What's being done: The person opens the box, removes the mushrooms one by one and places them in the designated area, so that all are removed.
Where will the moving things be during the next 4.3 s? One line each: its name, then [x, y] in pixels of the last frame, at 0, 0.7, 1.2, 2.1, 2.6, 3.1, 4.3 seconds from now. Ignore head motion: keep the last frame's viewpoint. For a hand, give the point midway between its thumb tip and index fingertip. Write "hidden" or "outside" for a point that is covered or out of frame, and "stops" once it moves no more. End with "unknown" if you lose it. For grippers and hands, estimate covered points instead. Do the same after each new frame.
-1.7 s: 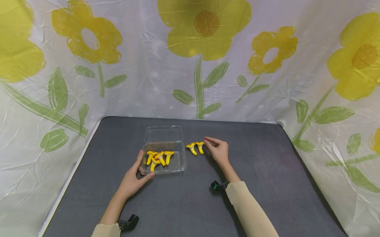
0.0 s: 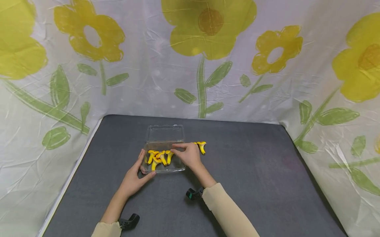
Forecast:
yellow mushroom: [169, 156] [169, 156] [169, 154] [169, 152] [174, 148] [186, 143] [214, 145]
right hand: [168, 147] [169, 152] [169, 150] [170, 148] [175, 145] [187, 142] [214, 144]

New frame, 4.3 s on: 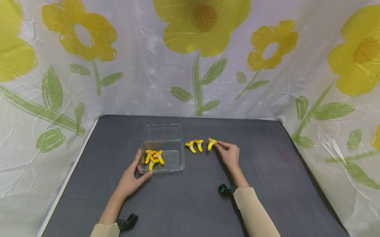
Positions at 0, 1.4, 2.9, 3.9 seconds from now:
right hand: [212, 142] [209, 143] [202, 136] [165, 141]

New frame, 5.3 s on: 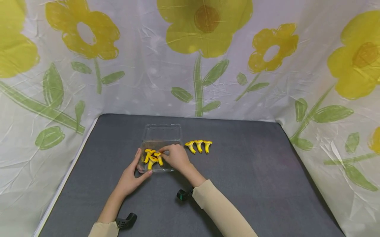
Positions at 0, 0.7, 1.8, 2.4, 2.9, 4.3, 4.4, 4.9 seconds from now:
yellow mushroom: [159, 158] [159, 156] [161, 150] [170, 147] [183, 144] [192, 160] stops
right hand: [156, 153] [156, 152] [160, 145] [169, 142] [183, 141] [192, 156] stops

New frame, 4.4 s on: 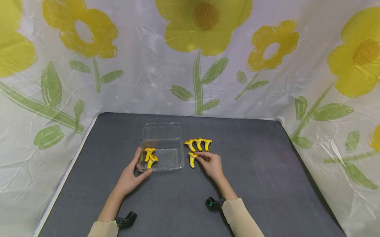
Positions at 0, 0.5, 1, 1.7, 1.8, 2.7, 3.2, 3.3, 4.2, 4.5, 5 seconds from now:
right hand: [191, 155] [192, 155] [192, 155] [193, 153] [193, 152] [167, 144] [154, 146] [153, 147] [149, 155] [149, 156] [149, 159]

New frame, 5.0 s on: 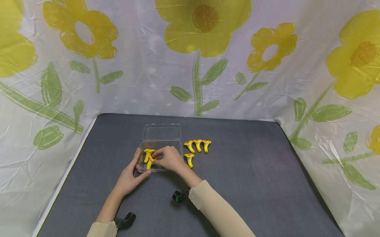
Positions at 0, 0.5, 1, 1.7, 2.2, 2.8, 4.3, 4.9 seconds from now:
yellow mushroom: [150, 162] [150, 162] [151, 162] [151, 161] [149, 154] [164, 151] [204, 149] [200, 158]
right hand: [148, 160] [149, 160] [149, 158] [149, 156] [149, 150] [163, 148] [203, 146] [200, 156]

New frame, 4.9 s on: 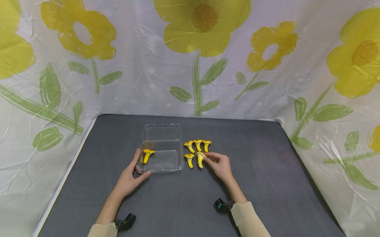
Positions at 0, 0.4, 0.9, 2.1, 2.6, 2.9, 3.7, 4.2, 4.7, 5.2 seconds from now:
right hand: [200, 156] [199, 156] [199, 155] [199, 157] [197, 152] [188, 146] [154, 143] [145, 148] [146, 151] [147, 152]

